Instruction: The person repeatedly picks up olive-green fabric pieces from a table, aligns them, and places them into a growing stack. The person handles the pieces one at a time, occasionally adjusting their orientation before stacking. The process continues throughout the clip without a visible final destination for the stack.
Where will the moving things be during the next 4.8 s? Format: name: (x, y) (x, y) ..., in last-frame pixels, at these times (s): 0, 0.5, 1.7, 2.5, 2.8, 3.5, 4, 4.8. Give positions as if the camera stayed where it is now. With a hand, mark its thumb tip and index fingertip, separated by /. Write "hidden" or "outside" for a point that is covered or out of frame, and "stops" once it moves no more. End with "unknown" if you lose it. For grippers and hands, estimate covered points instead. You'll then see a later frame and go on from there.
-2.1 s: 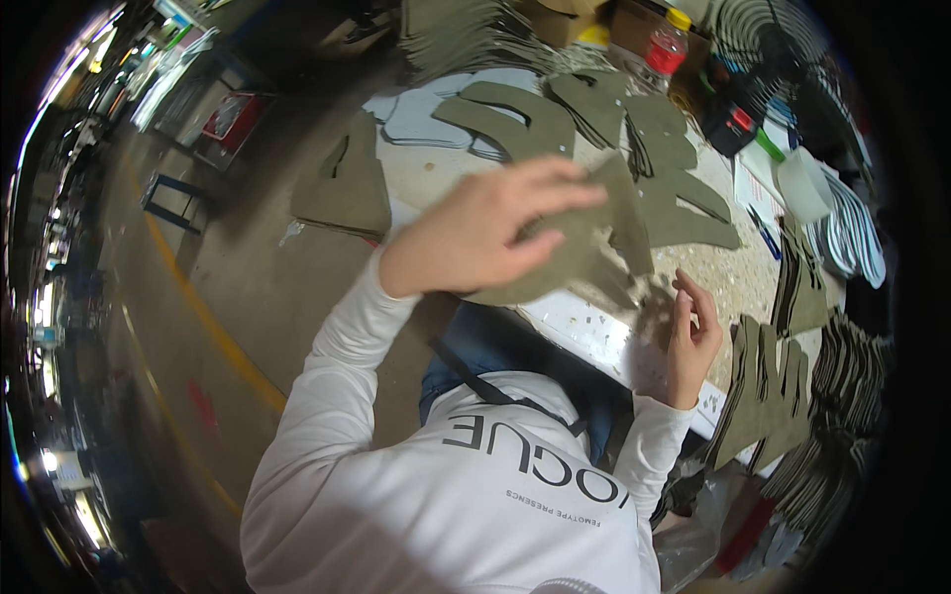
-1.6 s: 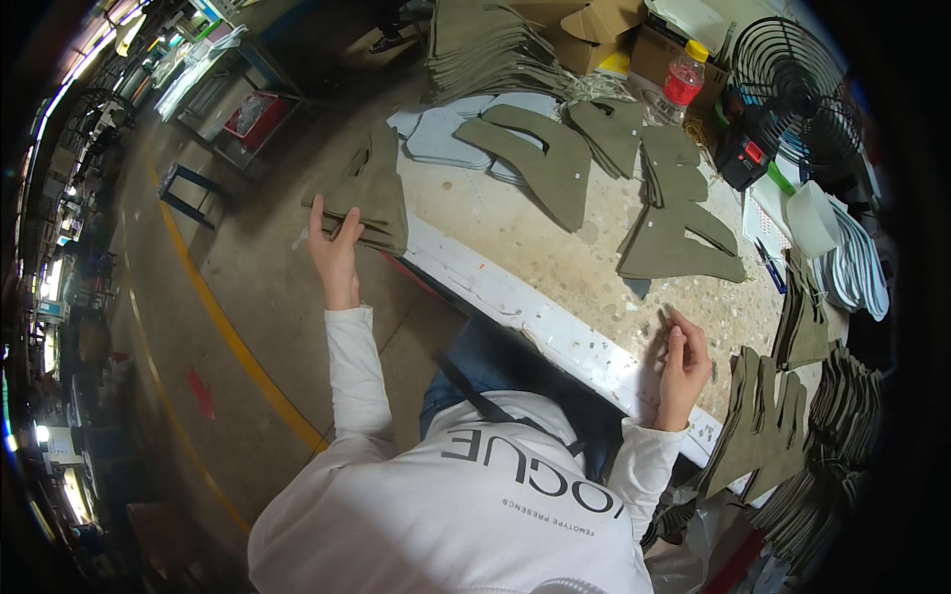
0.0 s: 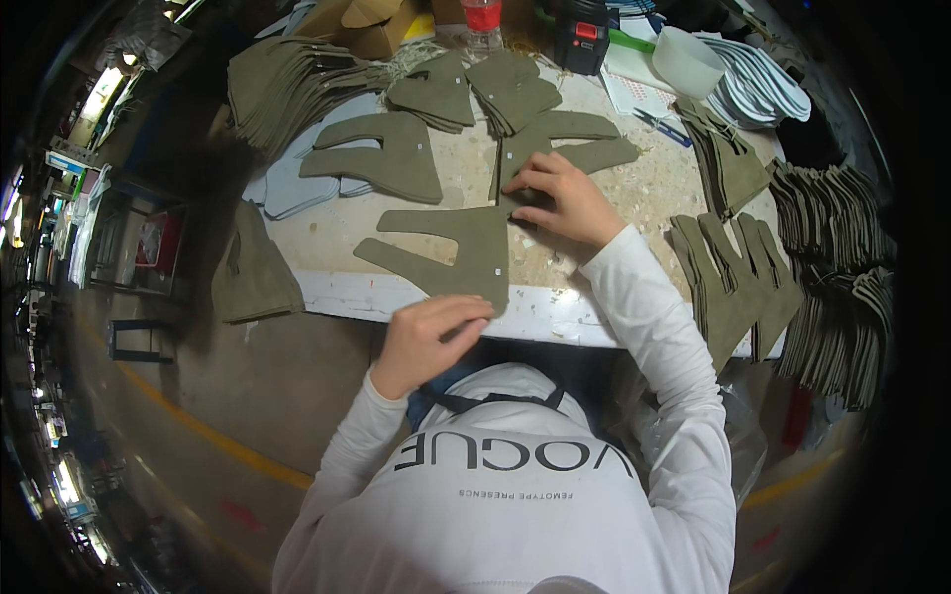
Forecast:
large forked olive fabric piece: (473, 252) (481, 259) (493, 269) stops
large forked olive fabric piece: (538, 141) (534, 140) (586, 255) (573, 259) (563, 265) (563, 275) stops
small notched olive fabric piece: (435, 89) (435, 89) (435, 89) (435, 89) (435, 89) (437, 72) (412, 120) (495, 239)
small notched olive fabric piece: (513, 89) (513, 89) (513, 89) (513, 89) (513, 89) (511, 81) (511, 70) (584, 247)
left hand: (477, 315)/(483, 302) (504, 345)/(513, 328) (501, 348)/(519, 336) (501, 349)/(524, 335) (513, 349)/(528, 333) (465, 115)/(459, 104) (353, 74)/(352, 72) (512, 308)/(523, 292)
right hand: (523, 216)/(514, 190) (526, 179)/(524, 167) (550, 342)/(556, 307) (546, 351)/(547, 329) (542, 355)/(545, 334) (529, 132)/(523, 114) (545, 82)/(547, 78) (579, 318)/(568, 297)

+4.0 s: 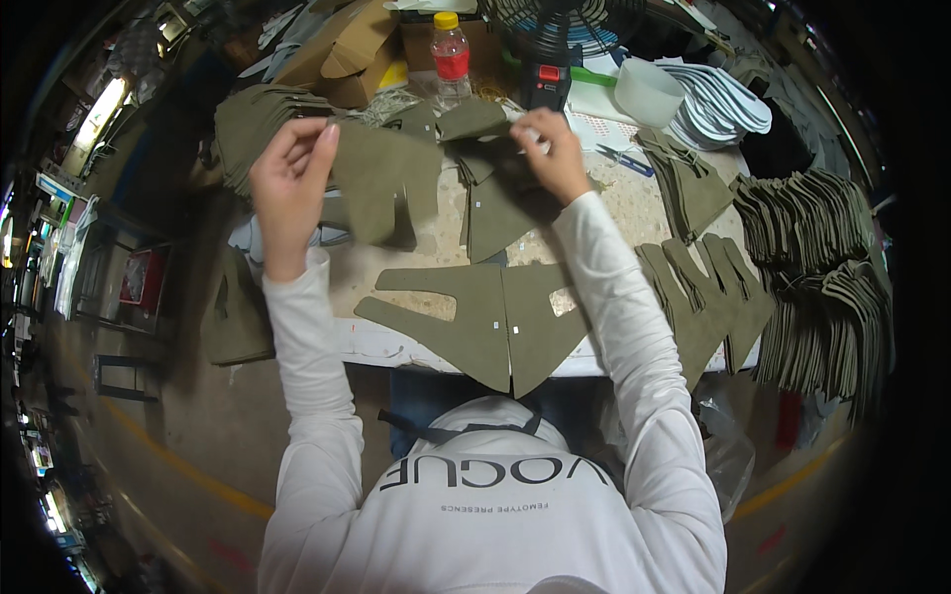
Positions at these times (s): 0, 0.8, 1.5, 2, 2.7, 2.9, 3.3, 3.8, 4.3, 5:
large forked olive fabric piece: (473, 319) (473, 319) (407, 320) (402, 319) (402, 319) (461, 353) (560, 332) (477, 340) (533, 329) (514, 302)
large forked olive fabric piece: (535, 319) (535, 319) (594, 308) (582, 323) (398, 323) (395, 321) (438, 341) (416, 337) (446, 347) (435, 375)
small notched olive fabric piece: (386, 178) (467, 288) (476, 314) (461, 298) (461, 298) (455, 304) (612, 279) (494, 303) (550, 291) (449, 287)
small notched olive fabric piece: (478, 122) (551, 289) (533, 313) (534, 311) (366, 305) (367, 305) (399, 326) (398, 319) (407, 330) (425, 338)
left hand: (332, 136)/(331, 132) (487, 351)/(497, 335) (490, 389)/(501, 372) (526, 327)/(525, 284) (347, 315)/(352, 279) (353, 316)/(352, 278) (379, 335)/(380, 296) (355, 336)/(358, 305) (381, 349)/(381, 310) (412, 364)/(402, 315)
right hand: (511, 132)/(512, 127) (552, 355)/(540, 337) (538, 400)/(524, 380) (549, 387)/(544, 359) (519, 308)/(535, 255) (493, 331)/(487, 279) (682, 299)/(661, 223) (537, 307)/(523, 264) (599, 296)/(590, 252) (456, 333)/(439, 296)

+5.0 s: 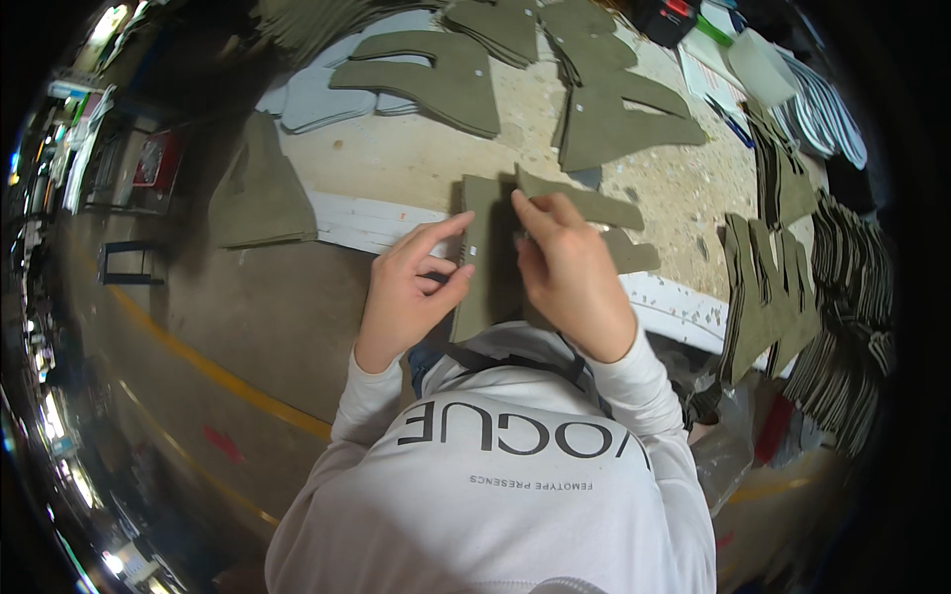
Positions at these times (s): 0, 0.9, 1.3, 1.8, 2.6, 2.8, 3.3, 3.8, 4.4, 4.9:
small notched olive fabric piece: (490, 245) (435, 129) (258, 186) stops
large forked olive fabric piece: (458, 80) (458, 80) (458, 80) (458, 80) (456, 64) (456, 65) (515, 169) (535, 212) (532, 202) (524, 217)
large forked olive fabric piece: (602, 122) (602, 122) (602, 122) (602, 122) (611, 101) (620, 106) (614, 226) (597, 254) (617, 238) (600, 232)
left hand: (468, 273)/(467, 212) (387, 172)/(399, 90) (250, 221)/(220, 225) (249, 203)/(212, 196) (481, 133)/(484, 109) (481, 131)/(483, 112) (500, 238)/(513, 228) (552, 294)/(551, 251) (579, 290)/(595, 230) (501, 308)/(537, 275)
right hand: (530, 247)/(518, 199) (626, 166)/(616, 144) (625, 170)/(614, 152) (674, 152)/(667, 132) (611, 147)/(609, 137) (636, 156)/(635, 149) (634, 294)/(633, 275) (605, 322)/(611, 303) (736, 242)/(693, 190) (599, 320)/(601, 282)

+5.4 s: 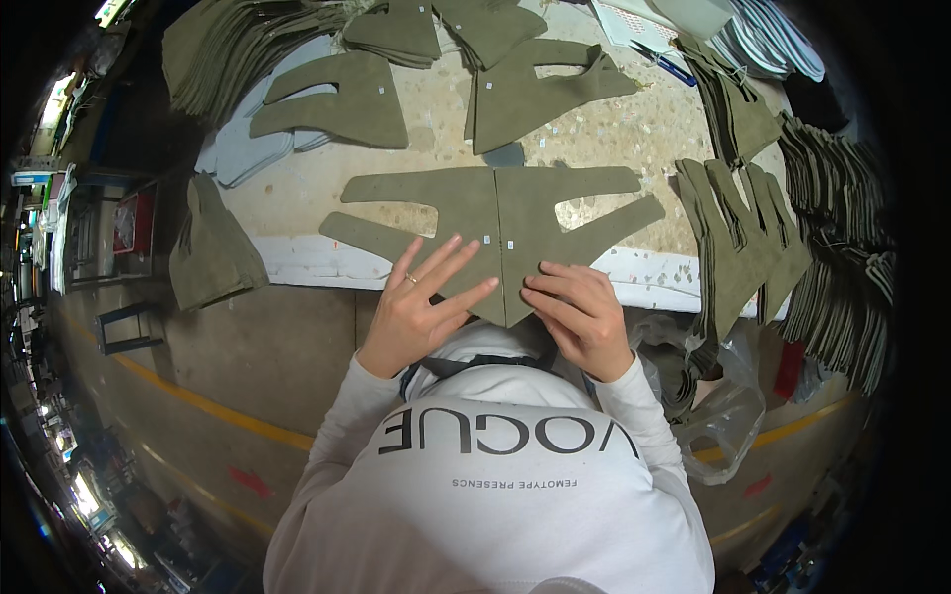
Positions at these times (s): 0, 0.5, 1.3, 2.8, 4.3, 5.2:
large forked olive fabric piece: (461, 220) (462, 231) (462, 231) (371, 234) (478, 280) (423, 252)
large forked olive fabric piece: (532, 226) (532, 232) (532, 232) (607, 226) (381, 257) (367, 293)
small notched olive fabric piece: (397, 30) (403, 11) (407, 10) (460, 223) (475, 216) (509, 212)
small notched olive fabric piece: (487, 25) (484, 14) outside (533, 222) (353, 230) (373, 237)
left hand: (466, 311)/(497, 284) (421, 48)/(422, 34) (421, 29)/(421, 28) (451, 300)/(470, 280) (328, 261)/(336, 198) (330, 256)/(333, 217)
right hand: (536, 317)/(528, 294) (531, 58)/(515, 41) (516, 10)/outside (548, 311)/(524, 290) (502, 259)/(500, 192) (551, 246)/(533, 181)

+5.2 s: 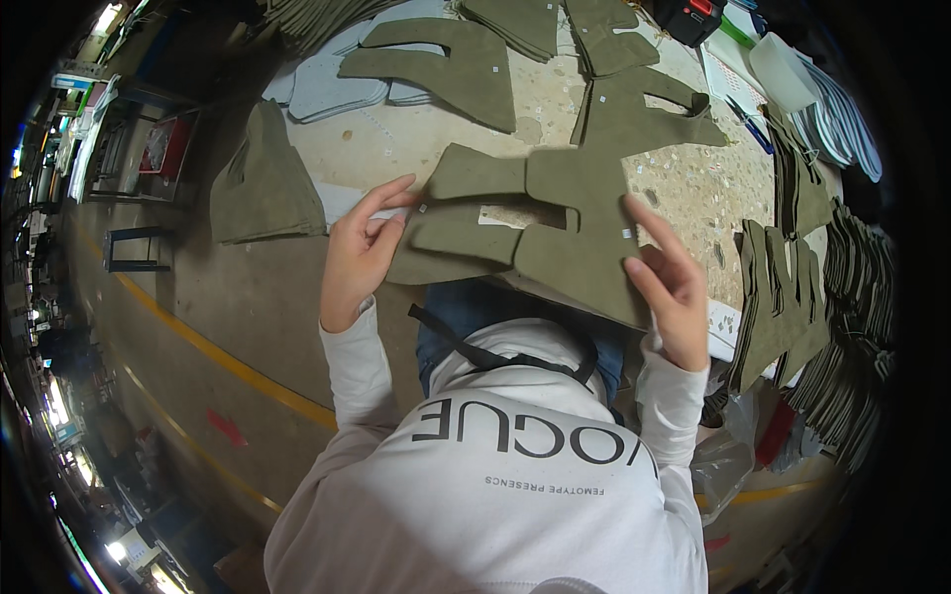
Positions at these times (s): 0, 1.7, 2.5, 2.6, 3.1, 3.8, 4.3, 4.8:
large forked olive fabric piece: (498, 241) (612, 224) hidden hidden hidden hidden hidden hidden
small notched olive fabric piece: (597, 226) (552, 205) hidden hidden hidden hidden hidden hidden
small notched olive fabric piece: (453, 212) hidden (230, 129) (239, 161) (258, 183) stops
large forked olive fabric piece: (471, 70) (471, 70) (471, 70) (471, 70) (471, 70) (469, 54) (540, 185) (556, 205)
large forked olive fabric piece: (620, 111) (620, 111) (620, 111) (620, 111) (620, 111) (623, 94) (756, 129) (642, 234)
left hand: (397, 220)/(410, 181) (498, 249)/(487, 178) (241, 189)/(174, 163) (239, 203)/(194, 195) (332, 148)/(302, 123) (472, 86)/(472, 76) (544, 259)/(551, 246) (606, 282)/(609, 227)
right hand: (629, 269)/(627, 203) (523, 271)/(516, 220) (634, 213)/(626, 187) (637, 215)/(628, 191) (653, 178)/(645, 141) (615, 135)/(612, 121) (791, 127)/(783, 117) (664, 293)/(662, 282)

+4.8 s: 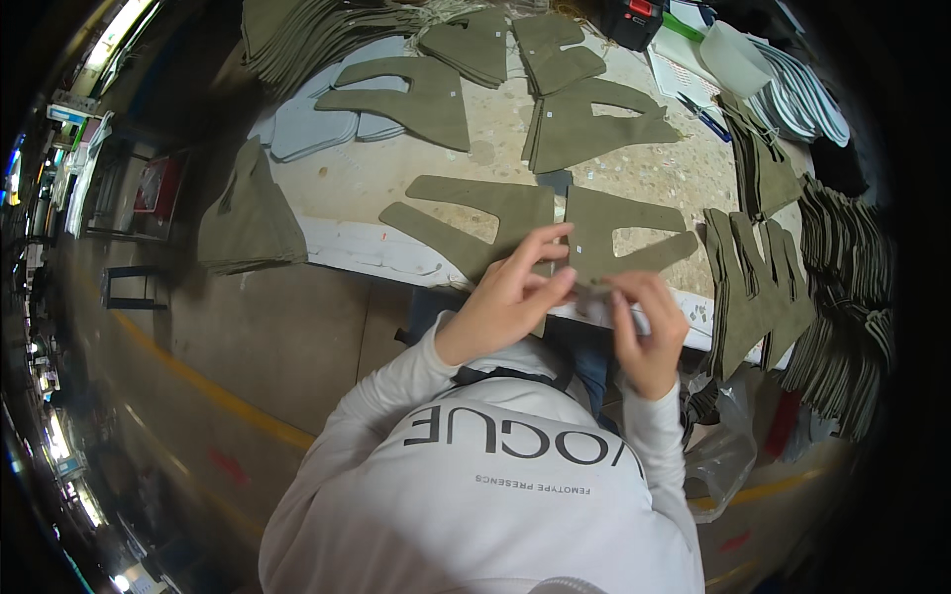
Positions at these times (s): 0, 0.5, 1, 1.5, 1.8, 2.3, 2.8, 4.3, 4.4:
large forked olive fabric piece: (513, 220) (513, 220) (516, 228) (511, 240) (517, 238) (520, 246) stops
large forked olive fabric piece: (594, 235) (600, 255) (588, 255) (577, 252) (580, 247) (584, 262) stops
small notched olive fabric piece: (553, 50) (553, 50) (553, 50) (553, 50) (553, 50) (558, 48) (561, 59) (590, 242) (587, 242)
small notched olive fabric piece: (470, 45) (470, 45) (470, 45) (470, 45) (470, 45) (470, 45) (470, 45) (522, 196) (516, 212)
left hand: (566, 285)/(566, 234) (566, 306)/(580, 239) (519, 296)/(534, 245) (510, 332)/(531, 315) (520, 329)/(538, 309) (553, 88)/(545, 74) (554, 85)/(551, 77) (513, 253)/(522, 243) (512, 278)/(523, 266)
right hand: (625, 289)/(621, 278) (693, 253)/(644, 221) (684, 279)/(712, 247) (566, 339)/(555, 312) (563, 344)/(563, 307) (616, 231)/(614, 216) (625, 206)/(623, 178) (607, 291)/(623, 252) (605, 298)/(620, 259)

